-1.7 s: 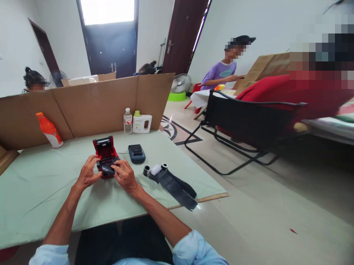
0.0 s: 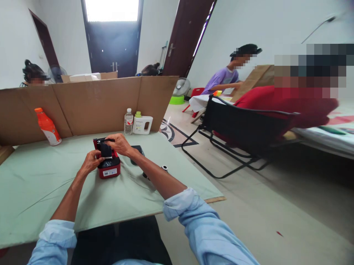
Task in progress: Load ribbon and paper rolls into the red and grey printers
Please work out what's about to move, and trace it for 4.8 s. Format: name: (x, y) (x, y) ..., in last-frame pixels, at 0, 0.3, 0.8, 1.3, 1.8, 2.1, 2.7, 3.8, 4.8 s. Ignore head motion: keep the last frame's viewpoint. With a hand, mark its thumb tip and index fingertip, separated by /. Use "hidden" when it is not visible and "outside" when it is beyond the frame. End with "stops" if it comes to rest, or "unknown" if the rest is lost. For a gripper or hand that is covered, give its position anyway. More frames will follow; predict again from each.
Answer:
black ribbon roll with white core: (106, 151) (104, 148) (104, 146) (106, 147) (107, 147) (108, 148) (98, 157) (138, 162) (139, 162)
left hand: (104, 158)/(103, 158) (104, 155)/(102, 156) (106, 155)/(103, 156) (106, 156)/(106, 155) (105, 155)/(106, 152) (105, 156)/(107, 153) (96, 157)/(100, 154) (135, 163)/(140, 158) (136, 164)/(141, 160)
right hand: (105, 142)/(103, 144) (103, 138)/(101, 139) (103, 136)/(101, 137) (106, 136)/(103, 138) (109, 135)/(108, 139) (112, 136)/(111, 140) (117, 170)/(112, 170) (161, 189)/(156, 189) (159, 192)/(153, 188)

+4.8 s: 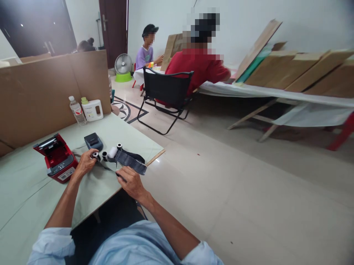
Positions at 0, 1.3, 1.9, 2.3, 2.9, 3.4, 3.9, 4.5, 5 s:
left hand: (95, 159)/(99, 152) (105, 156)/(105, 150) (101, 158)/(105, 153) stops
right hand: (119, 175)/(114, 174) (121, 176)/(116, 177) (116, 181)/(112, 178) (121, 167)/(118, 161) (122, 165)/(120, 158) (123, 162)/(120, 159) (122, 159)/(121, 162) (125, 163)/(123, 165) (127, 165)/(123, 164)

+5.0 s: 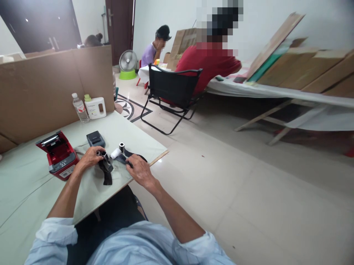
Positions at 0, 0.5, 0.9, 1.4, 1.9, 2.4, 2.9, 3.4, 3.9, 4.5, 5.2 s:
black ribbon roll with white core: (100, 155) (99, 155) (99, 155) (100, 155) (100, 155) (102, 156) (102, 159) (99, 162) stops
white paper roll with dark tail: (116, 153) (115, 154) (115, 154) (114, 154) (114, 154) (111, 140) (110, 143) (100, 155) (71, 160) (62, 168) (68, 169)
left hand: (102, 158)/(106, 153) (101, 158)/(106, 153) (101, 159)/(106, 153) (103, 157)/(107, 150) (104, 158)/(107, 152) (105, 158)/(107, 152) (103, 154)/(104, 144) (99, 157)/(102, 153) (71, 167)/(69, 161) (62, 176)/(61, 168) (68, 178)/(71, 170)
right hand: (129, 164)/(125, 163) (124, 163)/(123, 161) (123, 160)/(123, 164) (122, 155)/(121, 160) (117, 147)/(116, 151) (112, 133)/(113, 137) (110, 136)/(112, 140) (98, 144)/(101, 148) (87, 149)/(83, 145) (70, 185)/(65, 163) (66, 175)/(63, 165)

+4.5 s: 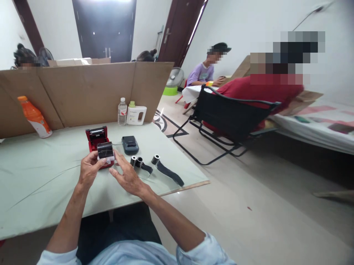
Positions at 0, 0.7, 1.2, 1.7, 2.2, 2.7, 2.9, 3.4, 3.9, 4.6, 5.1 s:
white paper roll with dark tail: (106, 152) (110, 155) (112, 155) (98, 155) (103, 148) (102, 150) stops
left hand: (107, 159)/(105, 152) (110, 162)/(114, 156) (103, 167)/(109, 158) (92, 159)/(98, 154) (97, 149)/(102, 144) (95, 148)/(100, 145) (89, 144)/(92, 141) (94, 150)/(101, 150) (94, 150)/(99, 151) (94, 152)/(101, 153) (89, 138)/(86, 128)
right hand: (110, 169)/(110, 149) (109, 159)/(107, 150) (111, 161)/(106, 158) (110, 181)/(105, 178) (110, 165)/(103, 163) (108, 161)/(102, 161) (107, 160)/(102, 160) (103, 160)/(99, 160) (103, 163)/(97, 163) (105, 164)/(99, 162) (103, 160)/(98, 159)

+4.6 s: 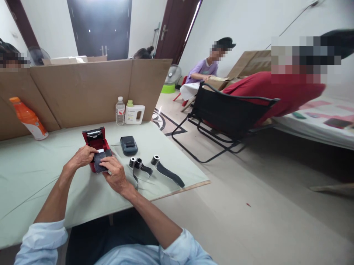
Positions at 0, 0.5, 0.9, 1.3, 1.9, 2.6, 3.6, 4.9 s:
red and black printer: (97, 148) (97, 148) (97, 148) (97, 148) (98, 153) (97, 153) (98, 152) (52, 163)
white paper roll with dark tail: (100, 153) (98, 153) (100, 154) (98, 153) (99, 156) (48, 169) stops
left hand: (92, 155)/(99, 156) (86, 140)/(82, 130) (102, 151)/(99, 157) (85, 135)/(82, 129) (88, 152)/(91, 145) (92, 164)/(91, 150) (95, 165)/(89, 148) (52, 177)/(43, 159)
right hand: (103, 168)/(97, 166) (101, 163)/(96, 163) (99, 166)/(95, 166) (102, 169)/(96, 167) (105, 170)/(97, 168) (107, 162)/(104, 147) (106, 164)/(105, 147) (58, 175)/(62, 160)

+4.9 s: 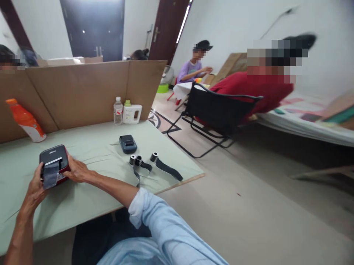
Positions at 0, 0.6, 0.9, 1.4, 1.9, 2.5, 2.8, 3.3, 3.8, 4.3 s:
small grey printer: (128, 144) (128, 144) (128, 144) (130, 140) (125, 140) (106, 153) stops
left hand: (55, 178)/(44, 161) (99, 171)/(102, 160) (117, 163)/(117, 151) (129, 151)/(127, 131) (125, 150)/(123, 130) (106, 163)/(104, 143) (110, 157)/(109, 142) (134, 163)/(134, 153) (131, 160)/(133, 157) (135, 162)/(134, 156)
right hand: (61, 175)/(64, 161) (136, 170)/(129, 166) (155, 171)/(148, 169) (154, 169)/(152, 162) (153, 169)/(150, 163) (137, 178)/(136, 168) (146, 174)/(145, 162) (143, 168)/(143, 158) (143, 159)/(141, 157) (136, 166)/(140, 159)

